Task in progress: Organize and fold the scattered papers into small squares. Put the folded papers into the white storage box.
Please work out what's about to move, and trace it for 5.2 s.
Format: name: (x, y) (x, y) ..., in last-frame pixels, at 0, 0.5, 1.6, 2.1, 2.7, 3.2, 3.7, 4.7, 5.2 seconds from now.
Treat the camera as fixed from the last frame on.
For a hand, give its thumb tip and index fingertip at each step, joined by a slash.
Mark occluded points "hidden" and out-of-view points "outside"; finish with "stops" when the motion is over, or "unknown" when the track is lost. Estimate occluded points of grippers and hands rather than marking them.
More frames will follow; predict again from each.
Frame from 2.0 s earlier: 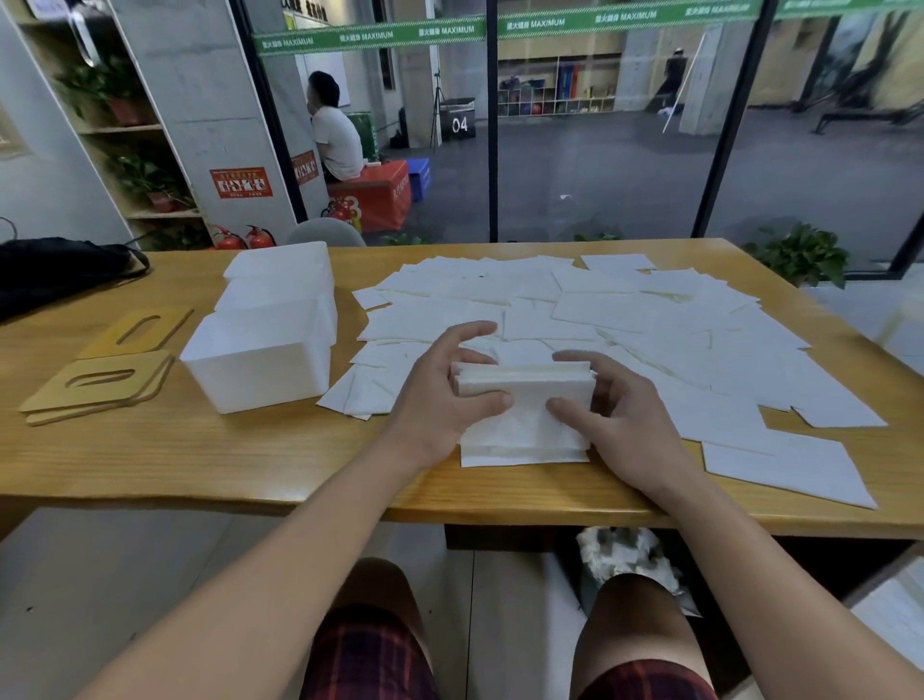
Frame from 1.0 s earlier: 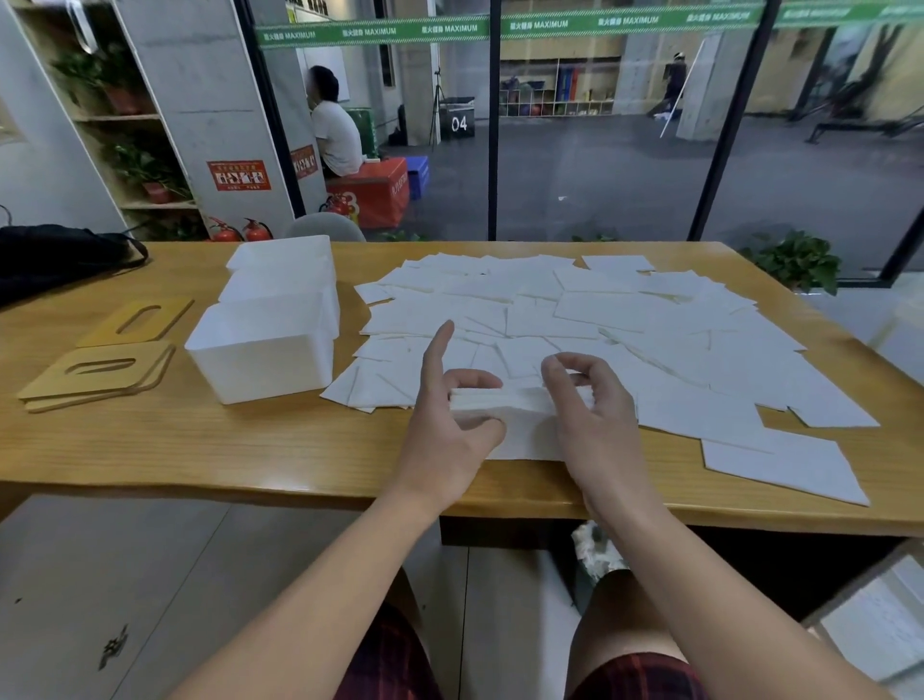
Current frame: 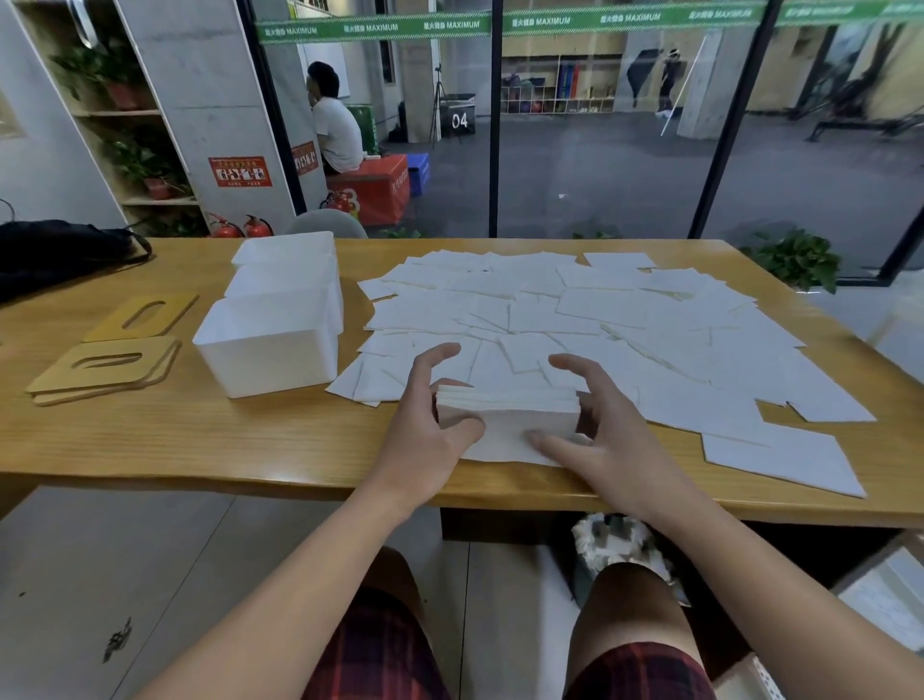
stack of folded white papers: (508, 423) (465, 373) (250, 286) (270, 324) (276, 328) stops
left hand: (482, 418)/(460, 343) (425, 357)/(398, 329) (224, 293)/(224, 290) (247, 325)/(250, 317) (240, 329)/(261, 307) (258, 330)/(230, 323) (240, 337)/(231, 345) (483, 338)/(479, 336) (504, 351)/(487, 301)
right hand: (529, 430)/(550, 358) (515, 370)/(540, 347) (280, 292)/(291, 270) (292, 317)/(305, 316) (302, 327)/(303, 311) (303, 332)/(302, 314) (311, 330)/(317, 326) (523, 356)/(524, 338) (527, 359)/(527, 338)

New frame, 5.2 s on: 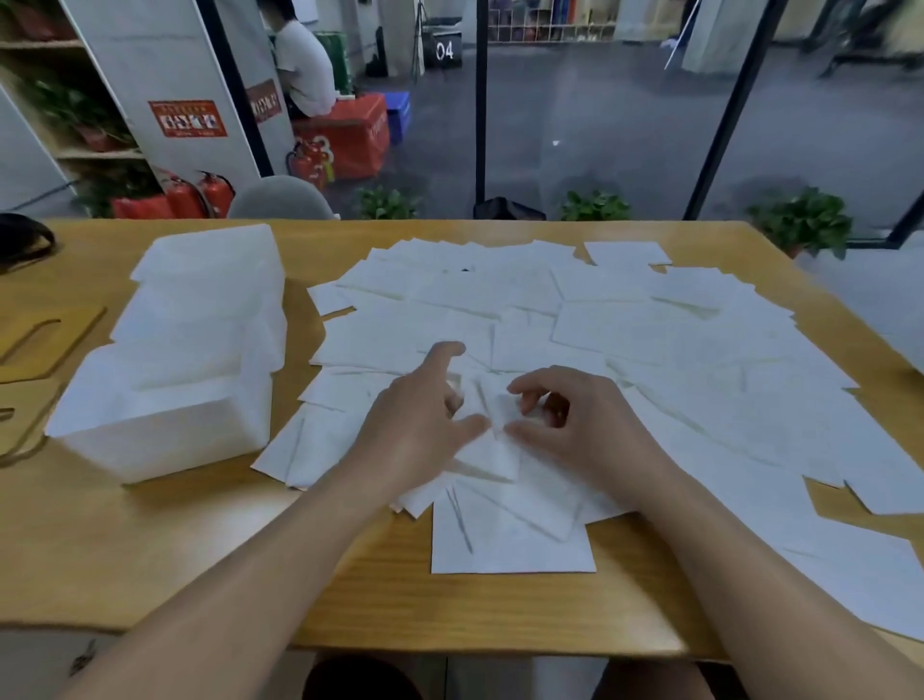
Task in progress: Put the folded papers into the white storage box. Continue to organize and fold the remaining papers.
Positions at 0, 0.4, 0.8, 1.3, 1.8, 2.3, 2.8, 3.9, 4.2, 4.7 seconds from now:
white paper sheet: (474, 433) (440, 426) (427, 422) (463, 443) (446, 425) (446, 425) (446, 425) hidden hidden hidden
white paper sheet: hidden (515, 406) (515, 406) (514, 379) (493, 358) (464, 354) (463, 368) (451, 432) stops
white paper sheet: hidden hidden hidden hidden hidden hidden hidden (406, 343) (383, 342) (445, 359)
left hand: (486, 412)/(463, 340) (424, 386)/(436, 361) (419, 376)/(432, 340) (461, 412)/(471, 376) (496, 357)/(485, 336) (438, 330)/(436, 313) (429, 326)/(437, 328) (425, 349)/(411, 324) (390, 339)/(394, 345) (465, 406)/(474, 395)
right hand: (515, 424)/(516, 396) (530, 407)/(528, 387) (534, 399)/(517, 369) (500, 378)/(488, 379) (501, 349)/(497, 337) (516, 352)/(514, 351) (518, 339)/(515, 334) (463, 366)/(472, 369) (472, 378)/(473, 377) (495, 360)/(492, 331)

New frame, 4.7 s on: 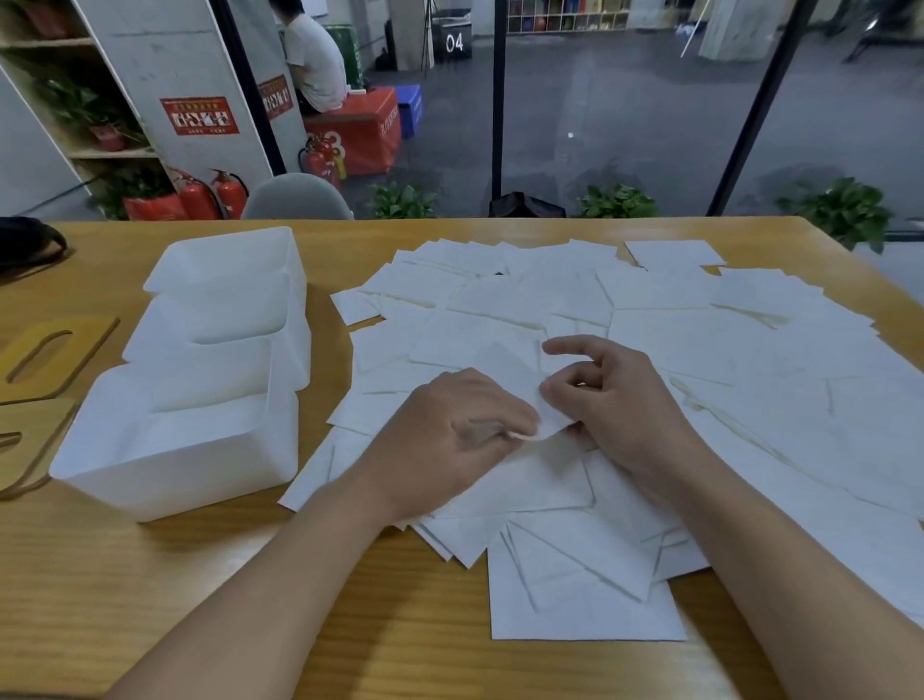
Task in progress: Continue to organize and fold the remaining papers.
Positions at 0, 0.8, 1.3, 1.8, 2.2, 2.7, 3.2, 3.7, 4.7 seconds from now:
white paper sheet: (513, 393) (514, 463) (507, 474) (507, 474) (507, 474) (507, 474) (507, 474) (507, 474) hidden
white paper sheet: hidden hidden hidden (468, 378) (474, 371) (489, 337) (563, 370) (518, 413) (511, 470)
left hand: (519, 436)/(531, 424) (466, 414)/(470, 408) (460, 405)/(458, 404) (455, 353)/(448, 368) (475, 368)/(464, 366) (458, 340)/(459, 352) (493, 410)/(502, 408) (475, 380)/(480, 378) (482, 375)/(482, 367)
right hand: (550, 381)/(546, 349) (547, 413)/(549, 414) (541, 434)/(557, 430) (532, 420)/(538, 422) (531, 419)/(536, 424) (531, 404)/(531, 395) (614, 300)/(579, 329) (552, 380)/(546, 367) (533, 426)/(544, 427)

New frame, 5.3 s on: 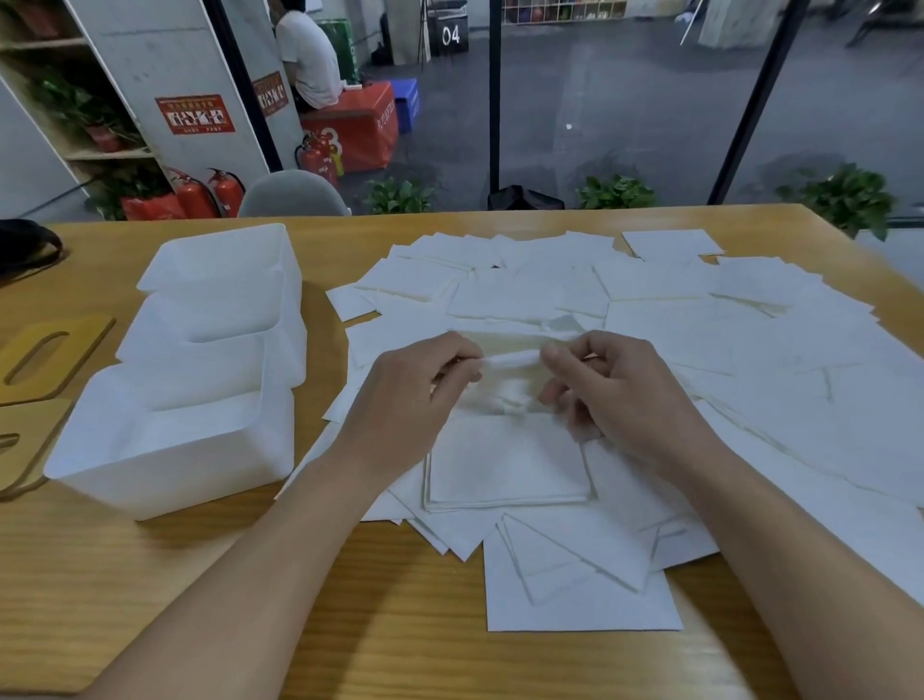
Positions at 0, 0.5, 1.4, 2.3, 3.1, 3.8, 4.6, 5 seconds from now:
white paper sheet: (508, 355) (525, 398) (500, 442) (500, 465) (499, 477) (499, 477) hidden hidden
white paper sheet: hidden hidden (494, 363) (494, 363) (486, 371) (504, 432) (508, 470) (508, 470)
white paper sheet: hidden hidden hidden hidden hidden hidden (457, 389) (484, 383)
left hand: (470, 364)/(478, 370) (473, 358)/(488, 367) (468, 395)/(479, 368) (448, 414)/(461, 369) (464, 347)/(461, 357) (456, 395)/(458, 366) (451, 377)/(455, 385) (468, 374)/(471, 376)
right hand: (548, 343)/(556, 376) (570, 379)/(544, 372) (549, 404)/(547, 390) (536, 425)/(540, 405) (536, 402)/(544, 395) (553, 385)/(547, 367) (531, 409)/(535, 400) (536, 351)/(528, 341)

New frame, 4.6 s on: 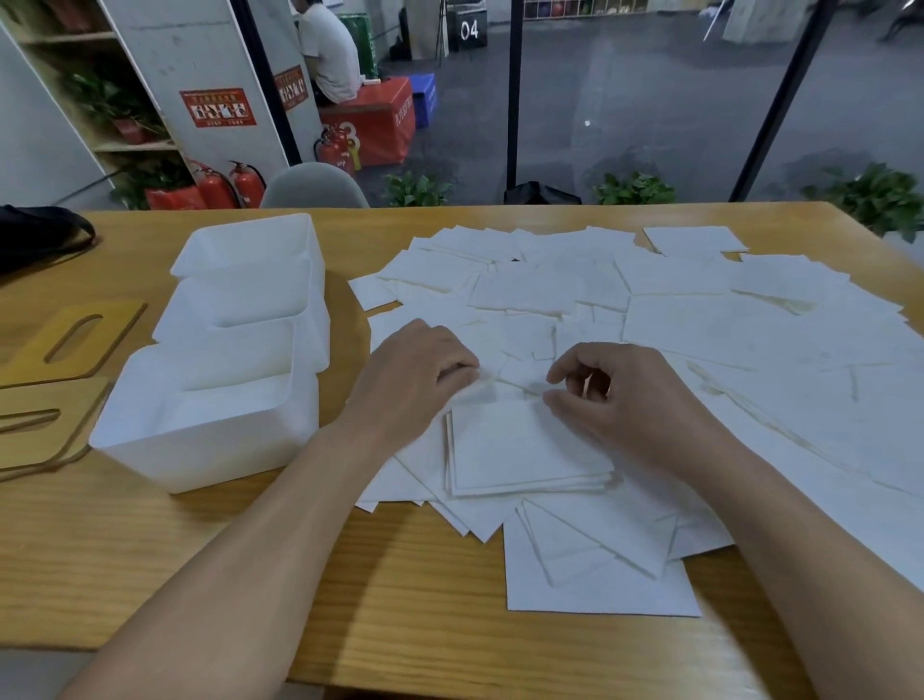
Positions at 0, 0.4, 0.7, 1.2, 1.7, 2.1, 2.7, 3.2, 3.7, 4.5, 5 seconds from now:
white paper sheet: (484, 374) (517, 365) (548, 382) (532, 381) (535, 439) (530, 453) (530, 453) (530, 453) (530, 453) (530, 453) hidden
white paper sheet: hidden hidden hidden hidden hidden hidden (473, 388) (471, 387) (503, 401) (511, 385) (530, 425)
left hand: (473, 366)/(476, 374) (491, 362)/(494, 364) (532, 401)/(537, 400) (478, 347)/(485, 328) (478, 391)/(486, 365) (476, 395)/(469, 372) (457, 373)/(452, 392) (439, 379)/(439, 400) (502, 384)/(510, 384) (484, 345)/(486, 307) (486, 376)/(489, 360)
right hand: (552, 398)/(556, 389) (560, 340)/(551, 331) (552, 355)/(547, 357) (563, 361)/(553, 336) (569, 403)/(561, 383) (549, 409)/(558, 399) (541, 411)/(545, 411) (541, 408)/(545, 410) (525, 386)/(515, 329) (545, 385)/(548, 373) (565, 407)/(555, 372)

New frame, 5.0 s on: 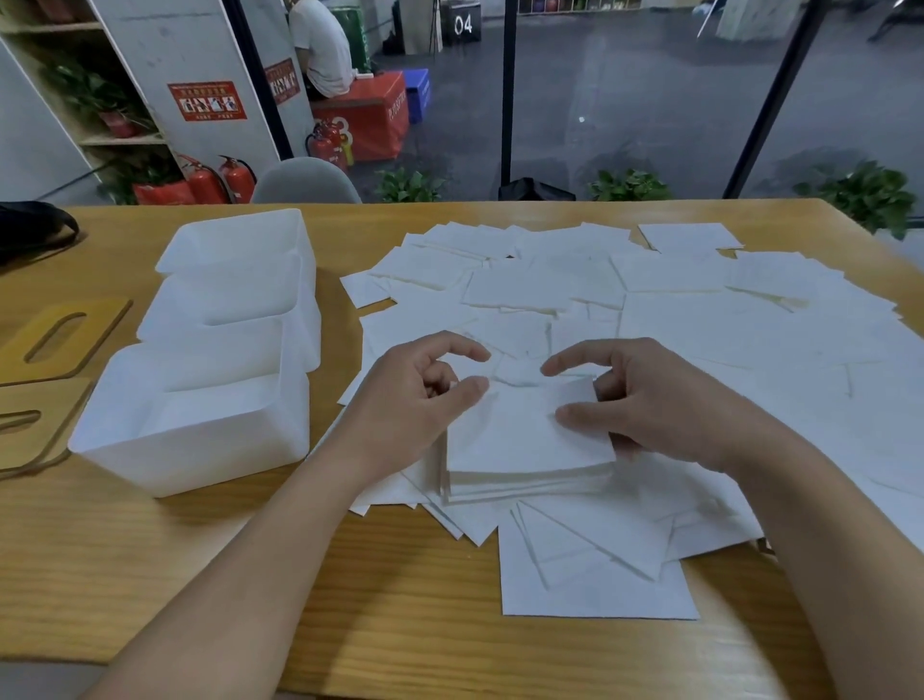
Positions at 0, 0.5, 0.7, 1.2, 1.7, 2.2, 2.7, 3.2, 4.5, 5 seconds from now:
white paper sheet: (525, 427) (531, 446) (534, 452) (534, 452) (534, 452) (534, 452) hidden hidden hidden hidden
white paper sheet: hidden hidden (519, 372) (513, 361) (483, 337) (531, 415) (530, 442) (529, 462) stops
white paper sheet: hidden hidden hidden hidden hidden hidden hidden (471, 362) (519, 368) (528, 407)
left hand: (480, 375)/(484, 359) (470, 373)/(467, 377) (497, 362)/(478, 387) (499, 344)/(489, 358) (428, 313)/(438, 306) (477, 372)/(478, 359) (469, 388)/(466, 380) (429, 344)/(433, 371) (466, 333)/(457, 292) (483, 370)/(495, 348)
right hand: (561, 407)/(550, 371) (556, 416)/(564, 388) (556, 387)/(572, 388) (548, 398)/(558, 396) (552, 365)/(562, 371) (571, 374)/(564, 357) (563, 404)/(564, 385) (547, 393)/(556, 395) (561, 370)/(563, 338) (566, 362)/(563, 360)

